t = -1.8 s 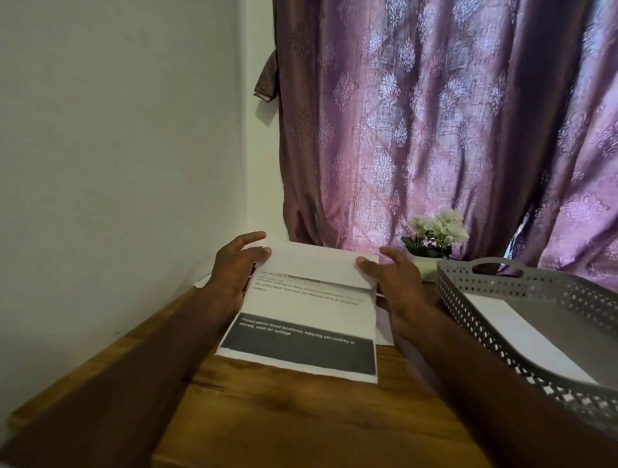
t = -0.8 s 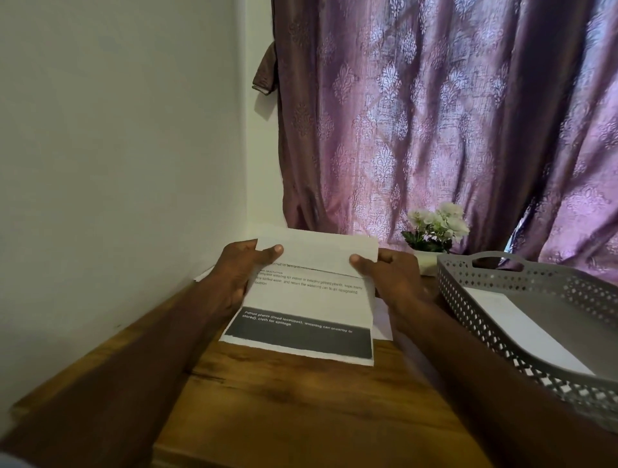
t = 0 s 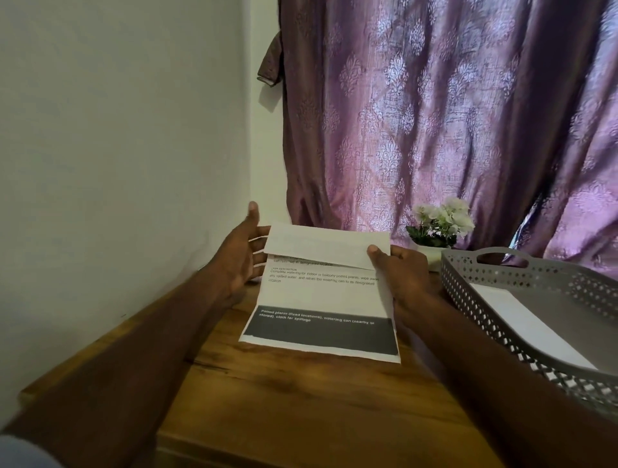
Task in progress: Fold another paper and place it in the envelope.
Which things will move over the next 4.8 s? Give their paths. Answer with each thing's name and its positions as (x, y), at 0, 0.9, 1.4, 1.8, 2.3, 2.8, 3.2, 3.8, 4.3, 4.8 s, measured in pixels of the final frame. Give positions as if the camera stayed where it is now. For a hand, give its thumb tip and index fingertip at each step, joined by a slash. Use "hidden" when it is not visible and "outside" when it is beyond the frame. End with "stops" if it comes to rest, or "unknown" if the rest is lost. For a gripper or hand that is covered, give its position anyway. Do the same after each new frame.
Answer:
printed paper sheet with dark band: (323, 290) (323, 281) (325, 279) (323, 283) (327, 278) (330, 255) (331, 249) (324, 261) (320, 260) (315, 259)
left hand: (260, 207)/(279, 231) (276, 241)/(284, 240) (256, 233)/(262, 240) (287, 238)/(280, 242) (281, 219)/(285, 240) (291, 247)/(289, 252) (280, 246)/(281, 250) (264, 244)/(276, 245) (271, 233)/(266, 242) (269, 238)/(266, 243)
right hand: (366, 249)/(365, 248) (377, 257)/(372, 245) (374, 259)/(376, 244) (366, 248)/(368, 245) (374, 245)/(377, 243) (359, 255)/(369, 249) (380, 244)/(378, 245) (374, 251)/(373, 242) (376, 253)/(375, 239) (360, 247)/(368, 239)

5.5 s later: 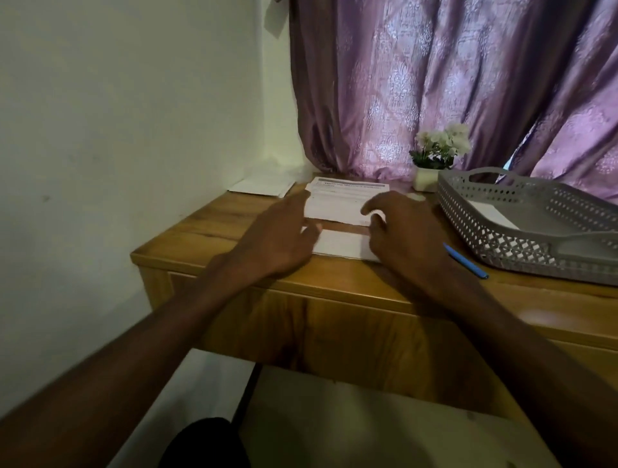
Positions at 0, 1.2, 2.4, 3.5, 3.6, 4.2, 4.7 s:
printed paper sheet with dark band: (340, 244) (344, 248) (345, 171) hidden hidden hidden (348, 192)
long white envelope: (262, 184) (262, 184) (262, 184) (262, 184) (253, 169) (248, 166) (325, 142)
left hand: (323, 222)/(313, 189) (309, 241)/(303, 218) (336, 164)/(327, 175) (248, 195)/(244, 189) (248, 195)/(244, 186) (238, 148)/(242, 168) (238, 125)/(263, 155)
right hand: (374, 218)/(363, 210) (372, 255)/(392, 247) (357, 179)/(358, 178) (298, 178)/(297, 182) (275, 185)/(278, 187) (270, 180)/(267, 180) (361, 137)/(352, 122)

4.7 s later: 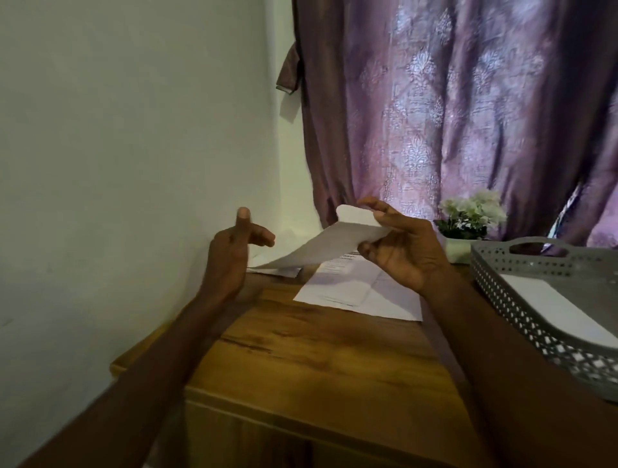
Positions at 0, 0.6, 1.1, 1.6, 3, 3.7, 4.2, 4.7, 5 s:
printed paper sheet with dark band: (351, 283) (351, 283) (347, 287) (349, 286) (403, 231) (390, 219) (388, 219) (377, 220) (373, 216)
long white envelope: (323, 243) (320, 295) (288, 301) (289, 304) (309, 324) (315, 326) (316, 327) (316, 332) (318, 336)
left hand: (240, 213)/(269, 238) (357, 254)/(362, 260) (298, 253)/(292, 249) (305, 246)/(305, 241) (336, 250)/(333, 261) (347, 264)/(349, 262) (349, 267)/(349, 264) (353, 271)/(354, 267) (354, 271)/(354, 265)
right hand: (374, 218)/(363, 203) (369, 222)/(372, 211) (347, 264)/(368, 271) (335, 283)/(371, 267) (414, 227)/(433, 219) (390, 229)/(400, 219) (387, 229)/(395, 222) (376, 230)/(384, 225) (371, 227)/(378, 223)

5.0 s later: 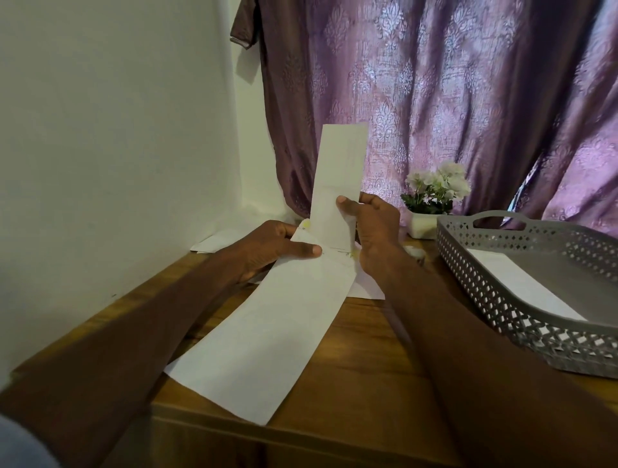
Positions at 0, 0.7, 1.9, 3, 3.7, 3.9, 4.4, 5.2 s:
printed paper sheet with dark band: (338, 186) (335, 191) (342, 205) (330, 213) (331, 213) (333, 215) (329, 221) (327, 225)
long white envelope: (277, 321) (275, 319) (281, 298) (281, 300) (280, 300) (279, 301) (277, 303) (282, 302)
left hand: (318, 248)/(319, 242) (316, 242)/(317, 239) (307, 236)/(308, 238) stops
right hand: (337, 201)/(345, 196) (332, 212)/(339, 208) (350, 210)/(354, 216) (343, 214)/(343, 215) (347, 213)/(348, 213) (347, 218)/(348, 216) (340, 222)/(339, 222) (334, 229)/(333, 221)

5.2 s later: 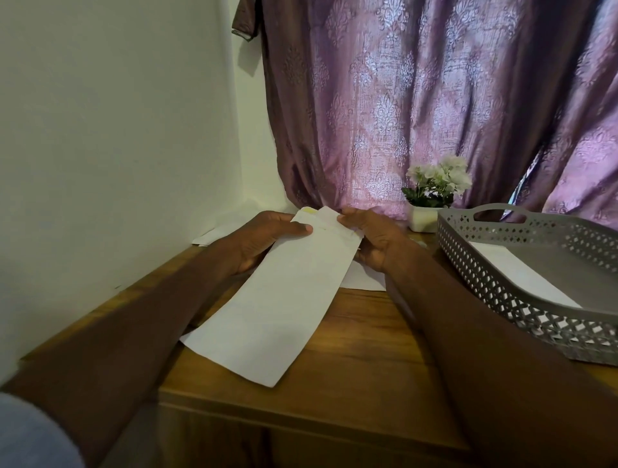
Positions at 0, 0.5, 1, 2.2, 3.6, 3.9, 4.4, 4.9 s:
left hand: (309, 228)/(313, 231) (309, 229)/(312, 232) (302, 216)/(306, 228) (296, 214)/(301, 226) (289, 226)/(295, 216) (297, 213)/(293, 220) (278, 200)/(280, 215) (284, 210)/(276, 205)
right hand: (335, 222)/(334, 214) (333, 225)/(334, 212) (336, 228)/(336, 215) (330, 198)/(322, 221) (326, 231)/(323, 220) (317, 227)/(315, 224) (314, 234)/(314, 223) (340, 216)/(341, 219)

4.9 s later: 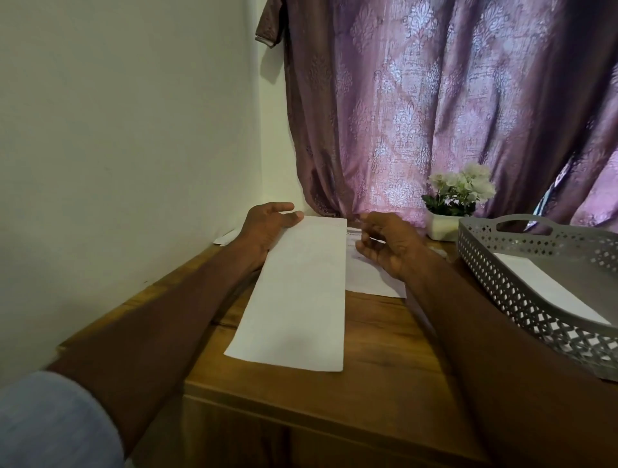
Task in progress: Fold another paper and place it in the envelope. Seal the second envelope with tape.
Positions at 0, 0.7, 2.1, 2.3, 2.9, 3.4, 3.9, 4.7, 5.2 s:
long white envelope: (299, 290) (318, 302) (281, 303) (285, 315) (320, 315) (322, 318) (328, 329) stops
small tape roll: (438, 254) (438, 254) (438, 254) (438, 254) (438, 254) (438, 254) hidden hidden (364, 238)
left hand: (305, 214)/(296, 209) (294, 195)/(299, 215) (221, 293)/(231, 290) (234, 267)/(247, 261) (281, 308)/(284, 281) (283, 302)/(283, 275) (340, 220)/(331, 223) (346, 237)/(353, 236) (344, 214)/(348, 224)
right hand: (360, 222)/(360, 225) (337, 228)/(335, 217) (314, 343)/(329, 329) (312, 304)/(321, 304) (345, 331)/(357, 298) (359, 334)/(382, 300) (410, 246)/(413, 242) (419, 253)/(421, 243) (370, 244)/(364, 224)

